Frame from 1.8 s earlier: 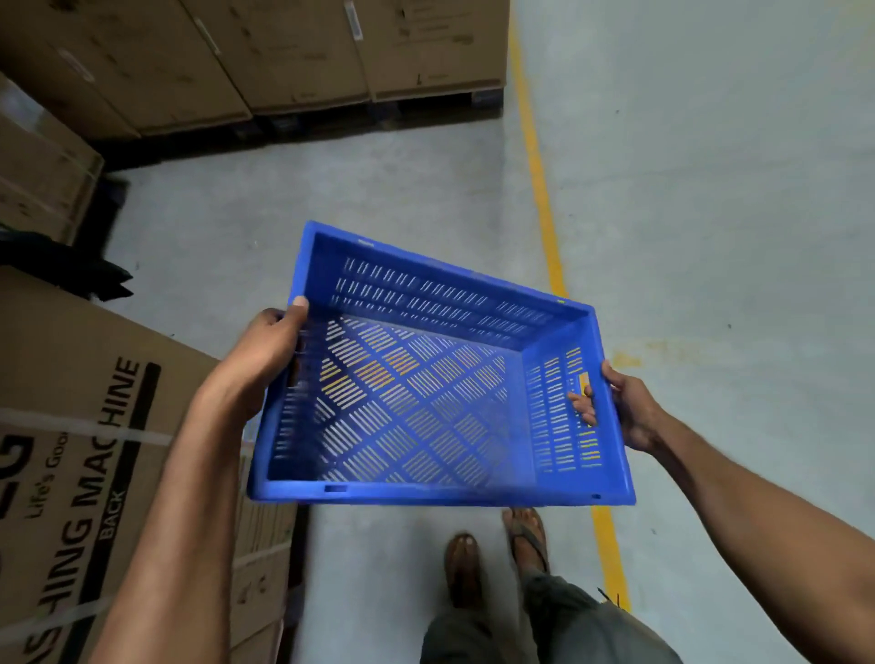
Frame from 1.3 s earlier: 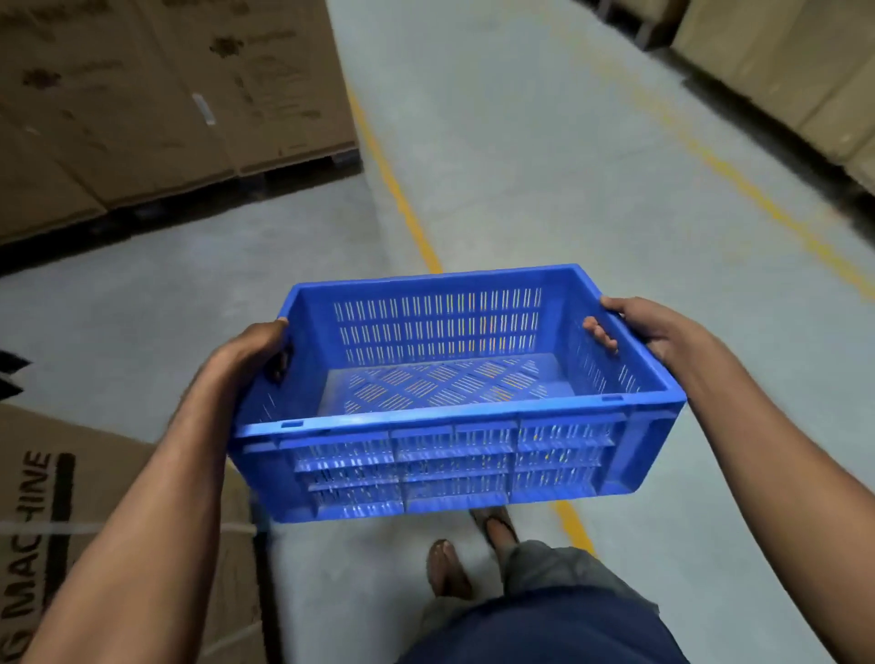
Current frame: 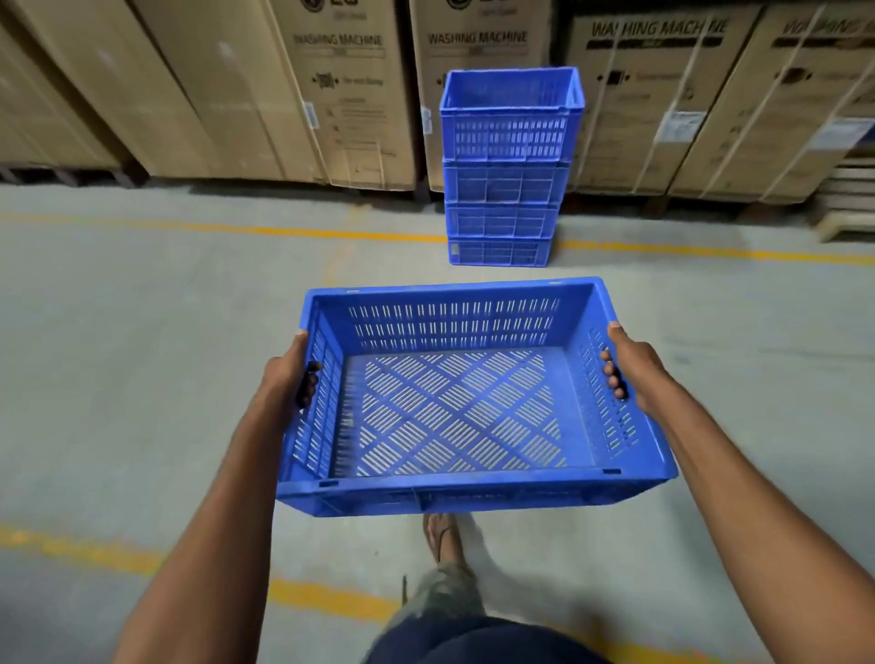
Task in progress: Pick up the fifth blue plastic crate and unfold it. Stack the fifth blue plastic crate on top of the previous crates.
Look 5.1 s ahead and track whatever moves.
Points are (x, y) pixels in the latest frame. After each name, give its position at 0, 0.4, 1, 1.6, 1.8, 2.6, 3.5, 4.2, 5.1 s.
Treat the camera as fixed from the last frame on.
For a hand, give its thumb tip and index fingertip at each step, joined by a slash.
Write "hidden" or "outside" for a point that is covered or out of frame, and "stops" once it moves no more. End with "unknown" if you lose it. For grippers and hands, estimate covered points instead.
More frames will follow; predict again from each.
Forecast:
blue plastic crate: (465, 397) (496, 255) (543, 83) (519, 14) (518, 10) (513, 31) (509, 16) stops
left hand: (305, 329)/(319, 365) (372, 204)/(381, 242) (434, 46)/(436, 96) outside/(435, 23) outside/(439, 14) (447, 10)/(445, 35) (442, 42)/(438, 48) (454, 30)/(444, 31) (454, 61)/(449, 56)
right hand: (609, 323)/(606, 357) (634, 218)/(620, 252) (655, 45)/(637, 91) outside/(602, 25) outside/(594, 15) (584, 5)/(579, 30) (584, 37)/(591, 32) (578, 28)/(583, 20) (576, 45)/(573, 46)

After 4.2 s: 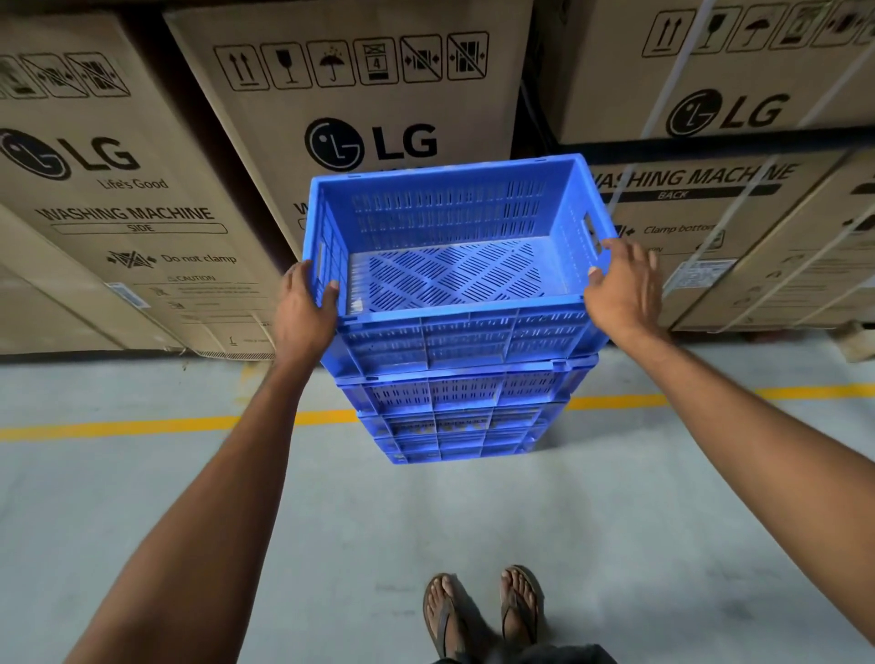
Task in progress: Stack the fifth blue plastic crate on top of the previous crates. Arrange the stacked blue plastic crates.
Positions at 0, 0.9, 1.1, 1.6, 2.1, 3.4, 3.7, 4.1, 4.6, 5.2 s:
left hand: (335, 284)/(316, 272) (346, 344)/(336, 323) (351, 344)/(339, 323) (307, 266)/(314, 288) (305, 269)/(305, 284) (452, 384)/(451, 368) (454, 380)/(452, 370) (456, 378)/(450, 372) (520, 377)/(521, 364) (514, 376)/(515, 368)
right hand: (598, 273)/(605, 251) (598, 309)/(588, 302) (593, 316)/(585, 305) (603, 257)/(624, 232) (613, 273)/(624, 229) (536, 378)/(531, 361) (536, 365)/(533, 361) (533, 370)/(535, 366) (586, 369)/(593, 355) (586, 373)/(596, 362)

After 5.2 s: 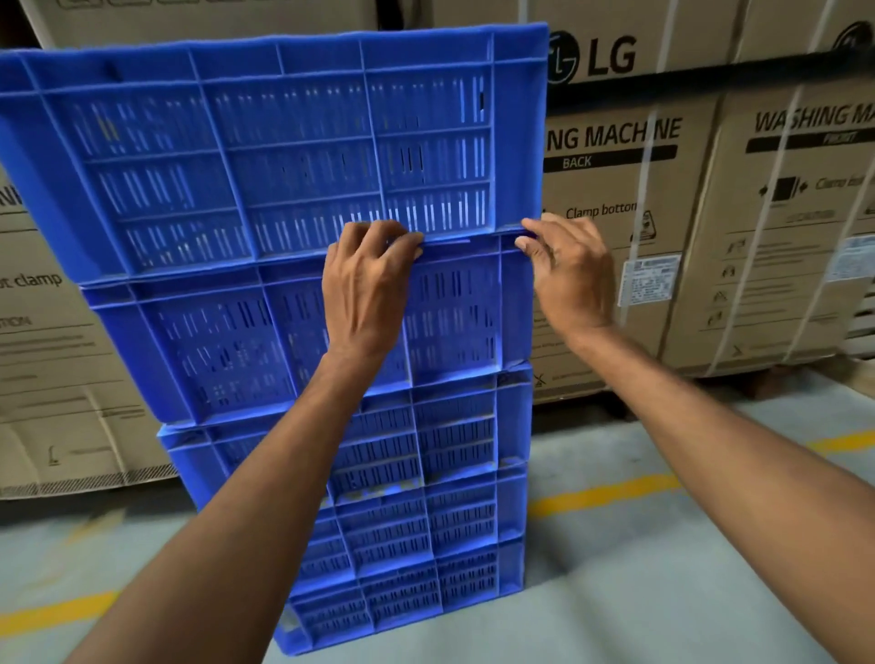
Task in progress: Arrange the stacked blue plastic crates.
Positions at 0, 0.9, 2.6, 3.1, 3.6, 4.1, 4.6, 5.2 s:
left hand: (405, 247)/(405, 237) (430, 385)/(428, 381) (406, 561)/(402, 567) unknown
right hand: (523, 240)/(531, 220) (524, 358)/(523, 364) (506, 542)/(507, 554) unknown

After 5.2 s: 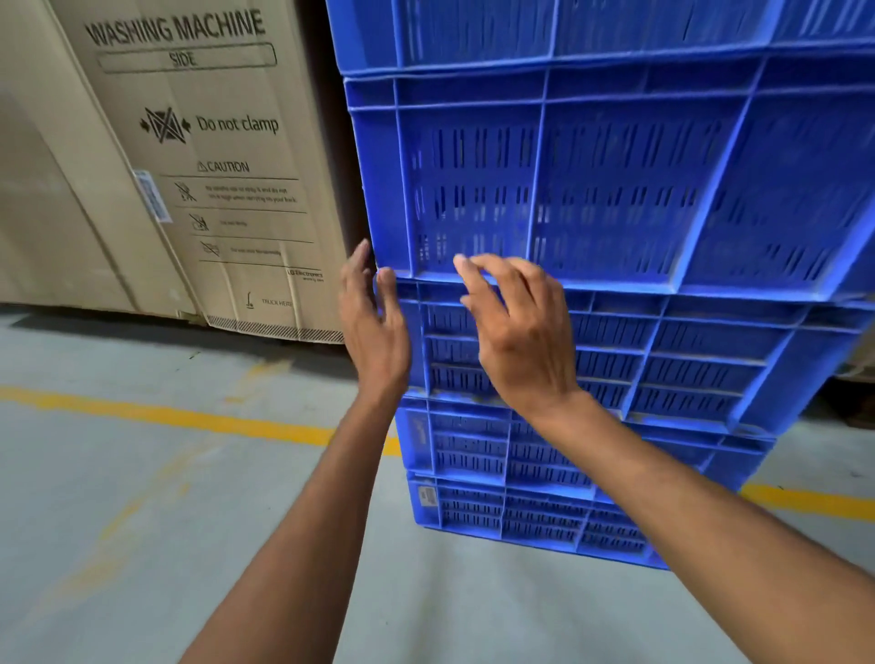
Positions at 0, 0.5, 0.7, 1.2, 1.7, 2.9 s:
left hand: (385, 271)/(371, 251) (382, 213)/(370, 221) (359, 60)/(332, 47) (366, 49)/(342, 58) outside outside
right hand: (486, 289)/(473, 261) (470, 273)/(466, 266) (519, 101)/(497, 53) (512, 68)/(489, 50) outside outside

